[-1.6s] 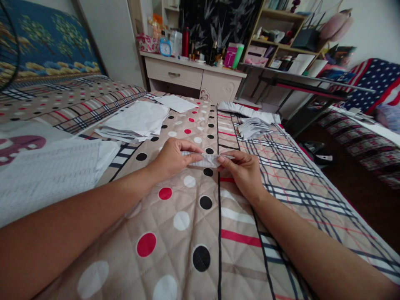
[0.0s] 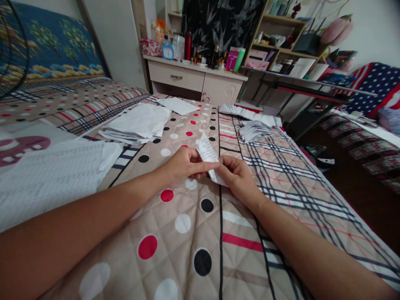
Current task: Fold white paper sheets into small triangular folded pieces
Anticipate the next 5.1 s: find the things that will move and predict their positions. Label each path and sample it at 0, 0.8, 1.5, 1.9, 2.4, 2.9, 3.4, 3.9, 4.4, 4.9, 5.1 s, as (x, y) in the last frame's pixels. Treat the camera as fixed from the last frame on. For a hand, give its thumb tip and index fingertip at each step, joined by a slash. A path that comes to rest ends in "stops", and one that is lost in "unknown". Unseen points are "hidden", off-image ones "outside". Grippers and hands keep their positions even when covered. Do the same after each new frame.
small folded white paper piece: (211, 160) (210, 171) (219, 154) (218, 154) (209, 157) (213, 162) (213, 162) (213, 165) (213, 168) (210, 175) (213, 168)
left hand: (217, 166)/(211, 169) (207, 166)/(194, 175) (217, 159)/(208, 173) (215, 159)/(206, 171) (206, 150)/(192, 163) (212, 167)/(213, 162) (210, 164)/(211, 163) (212, 166)/(212, 165) (206, 158)/(205, 160) (207, 156)/(200, 168) (213, 156)/(206, 152)
right hand: (212, 163)/(216, 173) (212, 177)/(217, 182) (218, 158)/(221, 170) (224, 156)/(225, 167) (218, 162)/(216, 159) (215, 164)/(214, 161) (214, 164)/(213, 166) (215, 165)/(219, 169) (218, 164)/(223, 172) (210, 167)/(217, 178) (215, 161)/(214, 170)

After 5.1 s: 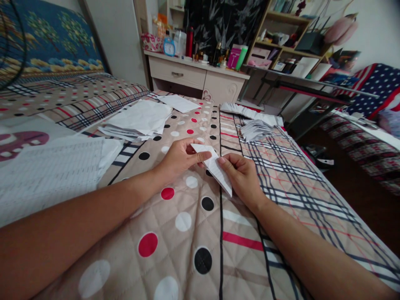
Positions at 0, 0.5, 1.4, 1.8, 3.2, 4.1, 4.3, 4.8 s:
small folded white paper piece: (214, 166) (211, 171) (210, 158) (211, 159) (210, 163) (269, 138) (263, 136) (259, 129)
left hand: (215, 154)/(207, 150) (212, 170)/(204, 174) (202, 165)/(195, 156) (202, 160)/(206, 156) (205, 163)/(204, 164) (211, 165)/(207, 166) stops
right hand: (217, 159)/(216, 168) (212, 160)/(217, 168) (224, 151)/(222, 162) (223, 156)/(223, 160) (215, 164)/(215, 161) (270, 140)/(271, 142) (264, 139)/(264, 141) (260, 133)/(264, 136)

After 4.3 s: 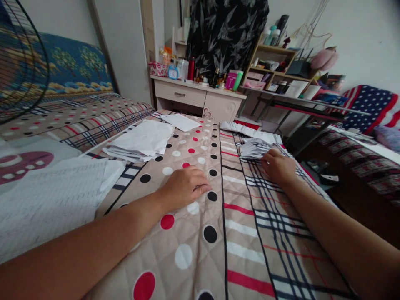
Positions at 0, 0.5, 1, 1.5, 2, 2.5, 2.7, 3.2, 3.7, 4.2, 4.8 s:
small folded white paper piece: (262, 156) (258, 148) hidden hidden hidden hidden hidden hidden hidden hidden hidden
white paper sheet with writing on one side: (53, 204) (53, 204) (53, 204) (53, 204) (53, 204) (49, 210) (51, 210) (72, 189) (197, 209) stops
left hand: (211, 188)/(208, 189) (210, 187)/(208, 189) (208, 186)/(208, 188) (202, 176)/(205, 181) (146, 201)/(158, 188) (38, 269)/(81, 214) (48, 261)/(81, 219) (98, 200)/(108, 201) (197, 262)/(212, 249) (183, 252)/(176, 249) (174, 212)/(164, 222)
right hand: (263, 158)/(264, 161) (259, 152)/(263, 155) (265, 155)/(267, 155) (207, 176)/(205, 175) (204, 177)/(202, 176) (204, 176)/(202, 176) (204, 177)/(202, 176) (205, 178)/(202, 174) (236, 232)/(214, 223) (230, 256)/(212, 242) (219, 207)/(222, 211)

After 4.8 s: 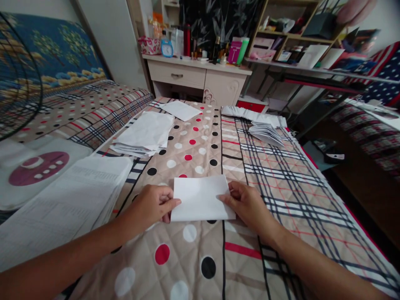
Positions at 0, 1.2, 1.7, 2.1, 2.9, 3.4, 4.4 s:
white paper sheet with writing on one side: (201, 198) (204, 204) (215, 152) (209, 162) (208, 160) (211, 159) (214, 161)
left hand: (180, 200)/(172, 208) (179, 208)/(179, 209) (202, 152)/(195, 153) (198, 151)/(195, 155) (197, 150)/(196, 149) (193, 146)/(192, 147) (194, 148)/(192, 149)
right hand: (219, 194)/(222, 197) (222, 199)/(228, 181) (231, 147)/(230, 149) (227, 152)/(233, 146) (234, 150)/(234, 152) (235, 151)/(237, 153) (236, 149)/(239, 155)

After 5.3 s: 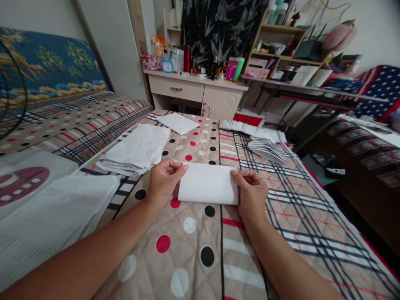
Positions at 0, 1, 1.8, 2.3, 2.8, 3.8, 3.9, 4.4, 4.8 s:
left hand: (189, 166)/(181, 169) (192, 172)/(195, 174) (200, 190)/(198, 176) (197, 196)/(198, 175) unknown
right hand: (233, 171)/(240, 174) (228, 177)/(232, 179) (228, 177)/(232, 179) (215, 169)/(216, 158) (174, 185)/(190, 163) (222, 193)/(225, 174) (222, 194)/(225, 174) (162, 200)/(180, 168) (197, 215)/(204, 183)

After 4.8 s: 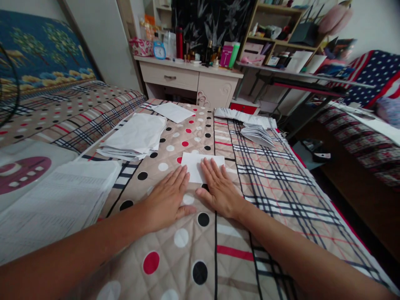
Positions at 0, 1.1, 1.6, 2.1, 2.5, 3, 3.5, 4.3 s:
white paper sheet with writing on one side: (201, 167) (203, 168) (199, 178) (194, 180) (200, 181) (208, 186) (209, 174) (208, 177)
left hand: (197, 209)/(190, 176) (187, 175)/(181, 161) (171, 181)/(195, 182) (170, 197)/(196, 180) (176, 203)/(194, 194) (190, 200)/(198, 196) (193, 180)/(192, 186) (195, 187)/(195, 189)
right hand: (195, 190)/(200, 164) (221, 178)/(228, 159) (216, 162)/(208, 164) (214, 194)/(198, 183) (213, 197)/(201, 191) (229, 192)/(217, 192) (225, 186)/(218, 182) (225, 187)/(218, 184)

